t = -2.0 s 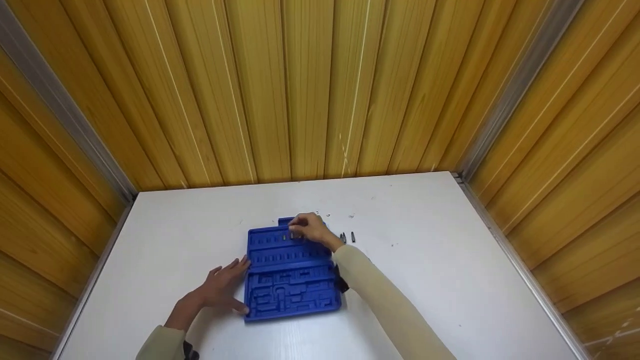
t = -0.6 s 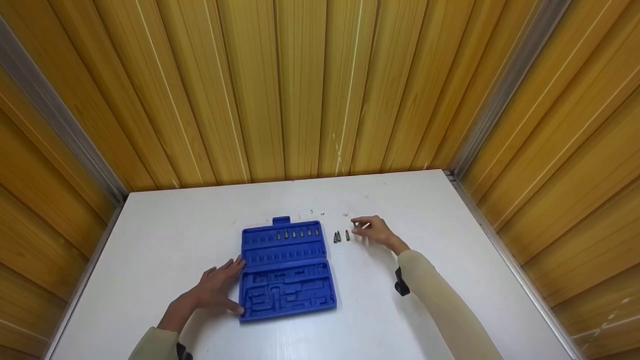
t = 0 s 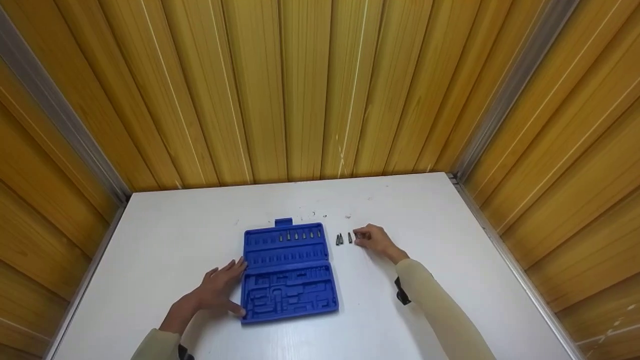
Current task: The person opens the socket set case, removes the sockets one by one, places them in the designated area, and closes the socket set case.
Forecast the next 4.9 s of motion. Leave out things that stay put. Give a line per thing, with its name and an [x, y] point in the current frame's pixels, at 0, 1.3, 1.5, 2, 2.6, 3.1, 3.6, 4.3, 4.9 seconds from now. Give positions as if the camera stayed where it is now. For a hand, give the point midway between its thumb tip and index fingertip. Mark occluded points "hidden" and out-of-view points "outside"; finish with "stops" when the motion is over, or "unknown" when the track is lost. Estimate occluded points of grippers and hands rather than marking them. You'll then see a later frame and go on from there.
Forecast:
small metal bit socket: [281, 237] [281, 237] [281, 237] [281, 237] [282, 235] [281, 235] [279, 234] [302, 229] [340, 225]
right hand: [360, 240] [318, 230] [307, 231] [285, 238] [286, 239] [285, 239] [284, 241] [308, 234] [342, 229]

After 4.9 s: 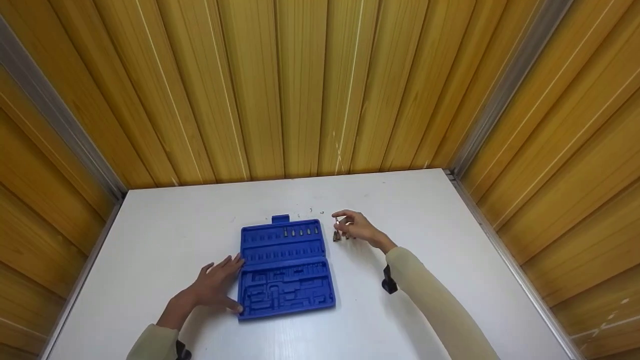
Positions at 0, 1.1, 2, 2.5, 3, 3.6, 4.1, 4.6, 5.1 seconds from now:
small metal bit socket: [337, 221] [360, 233] stops
small metal bit socket: [286, 233] [286, 233] [286, 233] [286, 233] [286, 233] [285, 231] [284, 230] [290, 225] [316, 221]
right hand: [339, 225] [364, 236] [350, 226] [311, 226] [294, 234] [290, 234] [289, 236] [295, 233] [319, 224]

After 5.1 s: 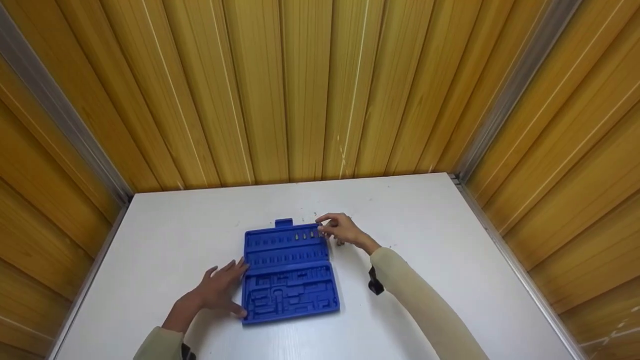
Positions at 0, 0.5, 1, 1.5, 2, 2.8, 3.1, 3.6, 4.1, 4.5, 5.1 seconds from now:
small metal bit socket: [320, 225] [343, 222] [365, 226] [371, 237] stops
right hand: [323, 229] [346, 228] [369, 230] [375, 240] [377, 237] [343, 229] [319, 233] [303, 236] [302, 237] [302, 237] [303, 231]

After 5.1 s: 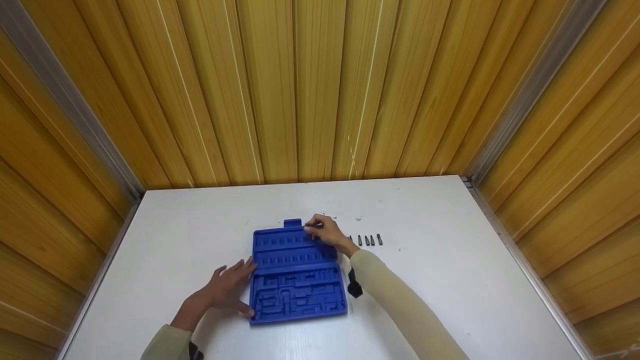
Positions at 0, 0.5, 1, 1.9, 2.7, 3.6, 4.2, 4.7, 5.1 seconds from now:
small metal bit socket: [307, 227] [328, 220] [350, 221] [388, 237] stops
right hand: [312, 232] [330, 224] [352, 226] [392, 241] [392, 238] [341, 234] [318, 237] stops

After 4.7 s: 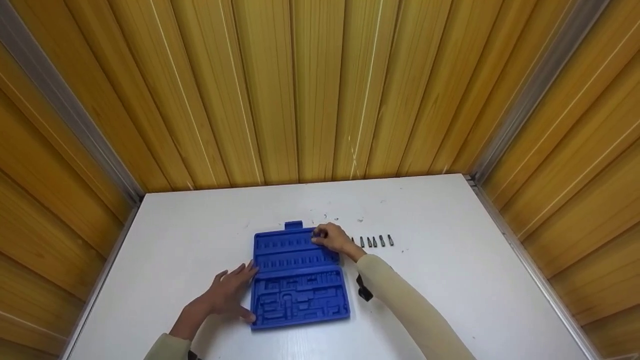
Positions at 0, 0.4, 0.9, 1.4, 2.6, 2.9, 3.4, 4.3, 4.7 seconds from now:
small metal bit socket: [315, 235] [316, 234] [330, 228] [354, 225] [398, 229] [399, 232] [398, 239] stops
right hand: [320, 241] [320, 242] [335, 236] [358, 229] [401, 233] [402, 236] [401, 242] [365, 235] [332, 239]

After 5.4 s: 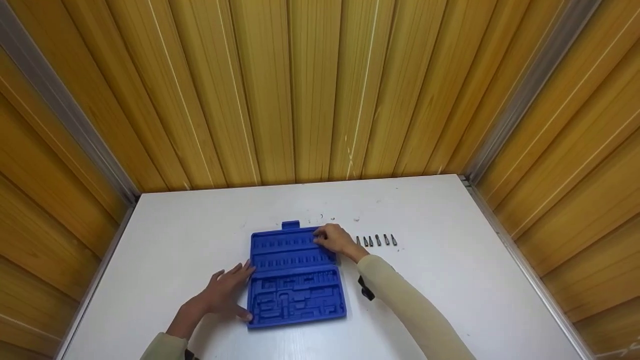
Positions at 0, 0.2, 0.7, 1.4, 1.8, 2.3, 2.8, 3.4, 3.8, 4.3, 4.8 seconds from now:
small metal bit socket: [318, 236] [318, 236] [320, 235] [319, 236] [324, 229] [344, 223] [367, 221] [407, 227] [410, 237] [400, 238] [400, 239]
right hand: [319, 241] [321, 240] [324, 239] [325, 242] [330, 237] [348, 227] [370, 226] [409, 232] [413, 241] [403, 242] [404, 233]

